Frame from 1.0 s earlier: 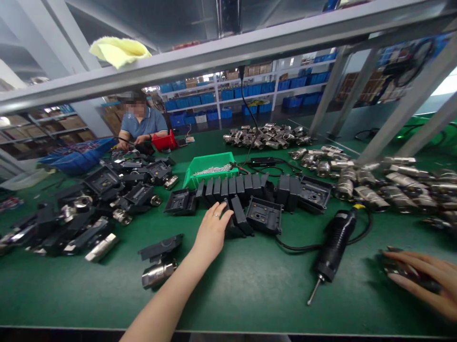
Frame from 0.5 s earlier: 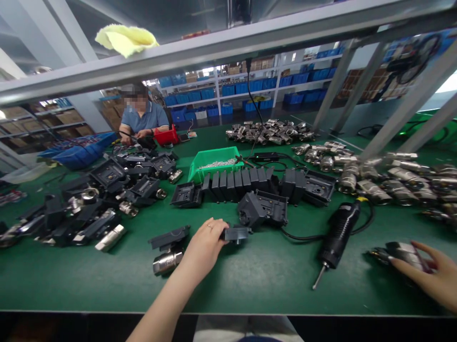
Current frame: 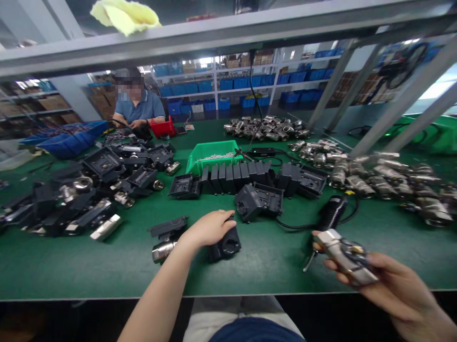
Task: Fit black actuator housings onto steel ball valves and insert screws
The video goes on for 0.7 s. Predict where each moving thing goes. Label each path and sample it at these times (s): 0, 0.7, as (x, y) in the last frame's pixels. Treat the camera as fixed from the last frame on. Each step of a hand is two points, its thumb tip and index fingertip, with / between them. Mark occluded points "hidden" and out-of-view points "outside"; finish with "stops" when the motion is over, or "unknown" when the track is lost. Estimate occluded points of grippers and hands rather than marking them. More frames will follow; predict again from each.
black actuator housing: (225, 244) (234, 256)
left hand: (233, 223)/(235, 214) (229, 279)/(226, 239)

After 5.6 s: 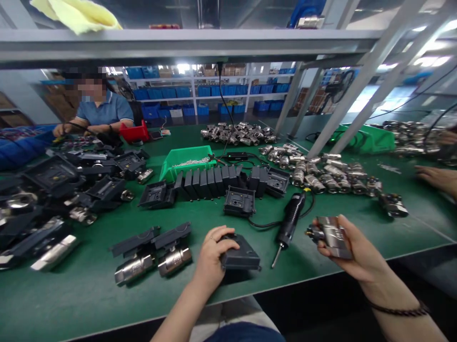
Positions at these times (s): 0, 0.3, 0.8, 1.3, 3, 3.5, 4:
black actuator housing: (240, 254) (232, 259) (236, 243) (235, 252) (224, 256) (220, 252) hidden
steel ball valve: (333, 237) (304, 236) (298, 238) (279, 242) hidden hidden hidden
left hand: (230, 250)/(239, 249) (203, 257)/(228, 239) (249, 271)/(254, 256) (235, 273)/(242, 248) (275, 251)/(267, 240) (266, 248)/(262, 238) (237, 253)/(242, 233)
right hand: (331, 214)/(315, 224) (298, 213)/(287, 223) (294, 216)/(283, 224) (275, 217)/(264, 231) unknown

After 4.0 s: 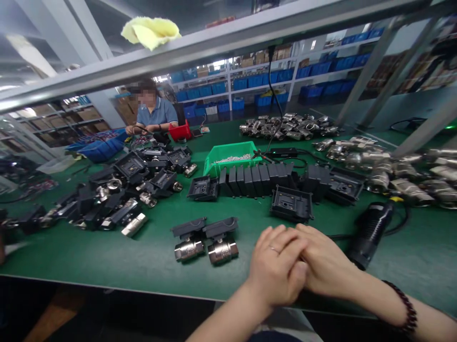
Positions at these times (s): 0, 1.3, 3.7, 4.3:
black actuator housing: hidden hidden (292, 244) (307, 257)
steel ball valve: hidden hidden (449, 249) (347, 249)
left hand: (298, 259)/(302, 239) (208, 238)/(209, 221) (282, 262)/(294, 262) (279, 271)/(296, 255)

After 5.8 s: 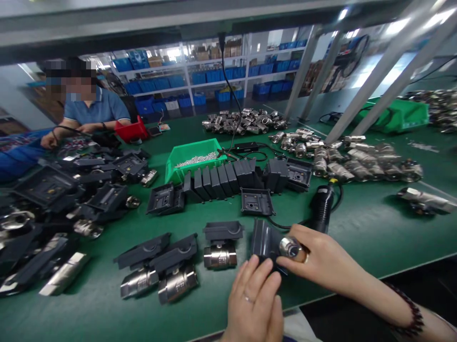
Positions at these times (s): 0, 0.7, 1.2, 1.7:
black actuator housing: (267, 243) (257, 225) stops
steel ball valve: (293, 250) (251, 247) stops
black electric screwdriver: (321, 209) (321, 209) (328, 219) (344, 201)
right hand: (280, 251)/(289, 253) (295, 235)/(281, 232) (304, 228)/(307, 222) (311, 208)/(292, 203)

